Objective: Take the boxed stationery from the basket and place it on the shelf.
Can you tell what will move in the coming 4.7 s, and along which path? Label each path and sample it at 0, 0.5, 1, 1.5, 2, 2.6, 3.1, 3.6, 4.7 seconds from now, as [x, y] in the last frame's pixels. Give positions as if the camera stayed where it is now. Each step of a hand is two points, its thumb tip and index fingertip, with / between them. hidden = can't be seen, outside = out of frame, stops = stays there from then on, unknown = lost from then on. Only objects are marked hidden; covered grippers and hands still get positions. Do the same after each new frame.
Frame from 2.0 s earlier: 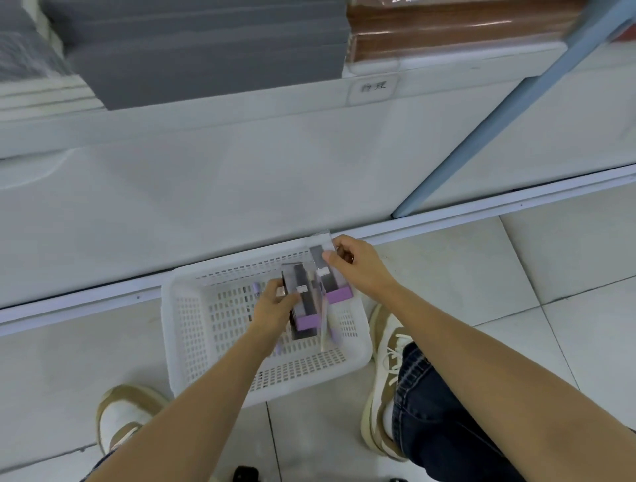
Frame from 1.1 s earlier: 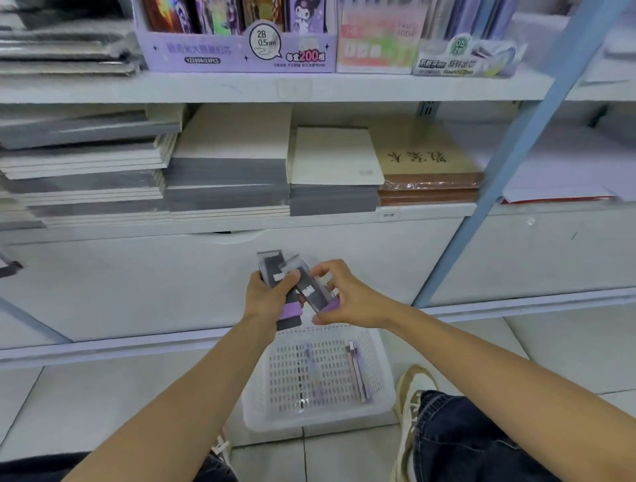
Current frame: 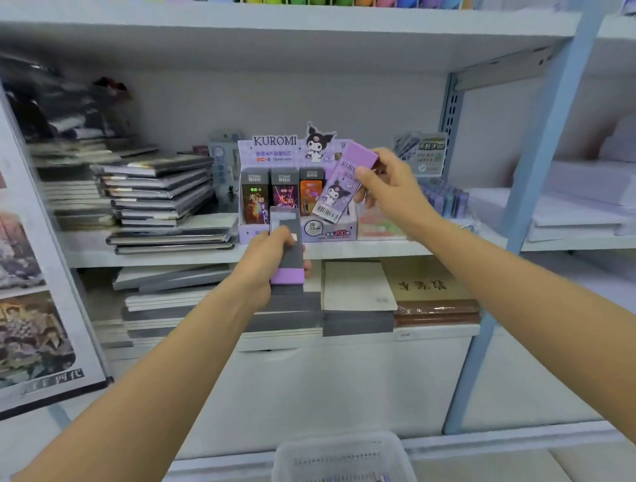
purple Kuromi lead box: [287, 248] [285, 230] [285, 228] [290, 228] [299, 229] [328, 222] [336, 216] [349, 196] [338, 195]
black lead box: [281, 278] [267, 238] [266, 235] [271, 233] [280, 235] [285, 231] [288, 219] [297, 221] [292, 228]
left hand: [294, 242]/[295, 242] [291, 226]/[287, 214] [292, 223]/[286, 211] [298, 224]/[291, 210] [306, 225]/[299, 212] [306, 200]/[299, 203] [319, 194]/[305, 193] [321, 220]/[309, 197] [302, 220]/[301, 209]
right hand: [357, 170]/[354, 163] [345, 179]/[342, 169] [343, 174]/[341, 160] [342, 177]/[339, 160] [330, 166]/[327, 154] [336, 223]/[326, 199] [353, 203]/[344, 240] [359, 169]/[352, 156] [345, 174]/[340, 160]

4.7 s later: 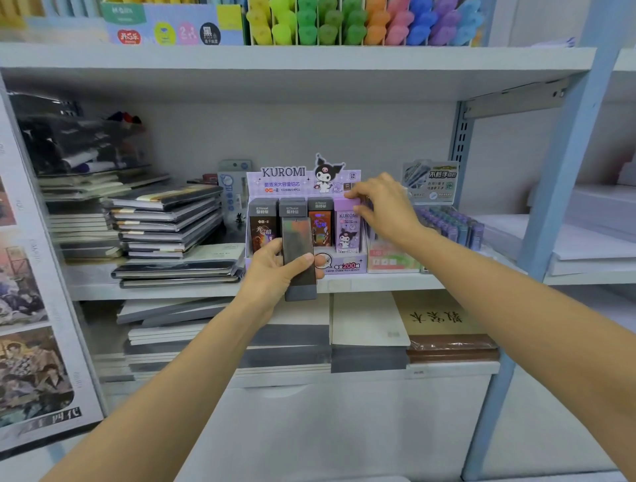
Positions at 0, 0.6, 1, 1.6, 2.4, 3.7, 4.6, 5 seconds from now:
black lead box: [299, 257] [330, 255] [330, 243] [330, 255] [322, 223] stops
lavender pen: hidden hidden hidden hidden hidden outside [380, 467] outside
left hand: [310, 254]/[308, 242] [338, 258]/[334, 249] [295, 220]/[315, 237] [325, 260]/[318, 257] [302, 293]/[302, 259] outside/[303, 460] outside outside
right hand: [354, 205]/[348, 191] [341, 227]/[330, 211] [348, 252]/[337, 239] [329, 232]/[319, 218] [323, 204]/[321, 195] [347, 472]/[346, 472] outside outside

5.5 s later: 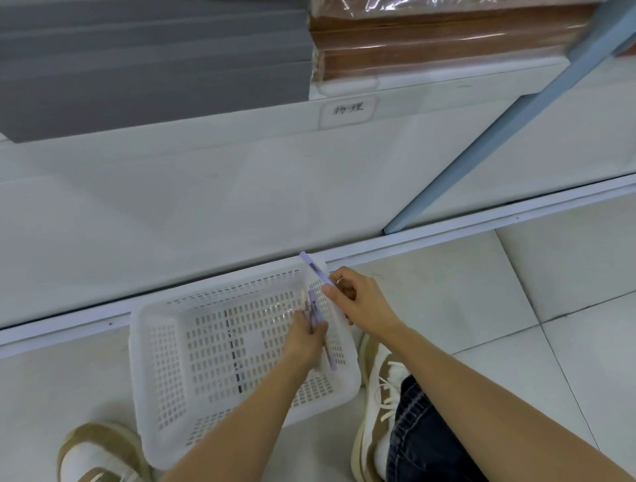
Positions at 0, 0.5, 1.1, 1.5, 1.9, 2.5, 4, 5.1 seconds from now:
lavender pen: [324, 277] [308, 291] hidden hidden hidden hidden hidden hidden
lavender pen: [322, 333] [260, 289] [0, 233] hidden hidden hidden hidden hidden
pale pink pen: [312, 320] [253, 291] outside hidden hidden hidden hidden hidden
beige pen with white cap: [306, 313] [245, 292] outside hidden hidden hidden hidden hidden
left hand: [320, 320]/[315, 318] [262, 302]/[255, 314] [113, 278]/[95, 338] unknown
right hand: [323, 284]/[331, 290] [304, 277]/[309, 292] unknown

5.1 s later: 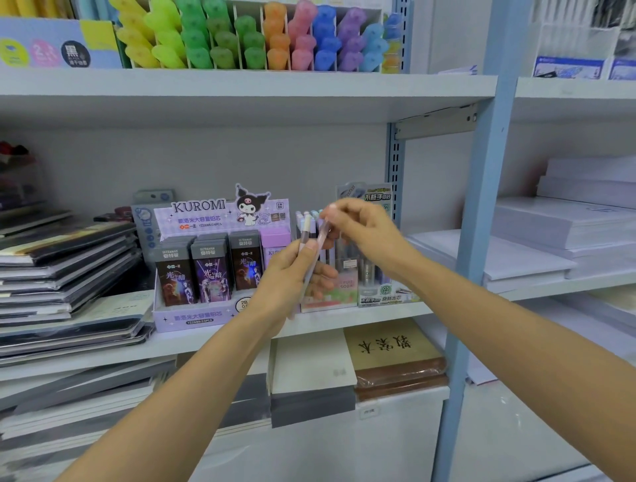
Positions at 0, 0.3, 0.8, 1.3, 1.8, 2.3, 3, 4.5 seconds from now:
pale pink pen: [316, 253] [358, 211] [343, 240] [338, 245] [338, 245] hidden hidden hidden
beige pen with white cap: [303, 244] [301, 245] [298, 252] [300, 253] [321, 225] [315, 241] [310, 245] hidden
left hand: [314, 240]/[328, 247] [307, 243]/[318, 247] [302, 250]/[317, 252] [303, 251]/[310, 257] [299, 262]/[298, 241] [302, 301]/[299, 251] [298, 306]/[295, 255] [247, 254]/[226, 225]
right hand: [328, 214]/[320, 221] [377, 177]/[367, 186] [344, 211]/[339, 216] [337, 217]/[337, 211] [350, 184]/[343, 186] [320, 213]/[313, 217] [306, 234]/[306, 217] [293, 232]/[293, 206]

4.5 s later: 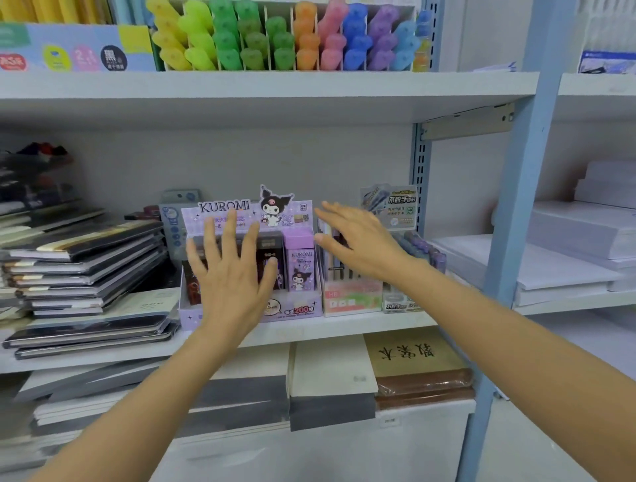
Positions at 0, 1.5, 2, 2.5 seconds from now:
left hand: [271, 255]/[251, 226] [210, 272]/[208, 236] [295, 253]/[289, 211] [332, 263]/[316, 219]
right hand: [317, 234]/[317, 208] [235, 258]/[228, 231] [322, 230]/[323, 209] [374, 226]/[369, 204]

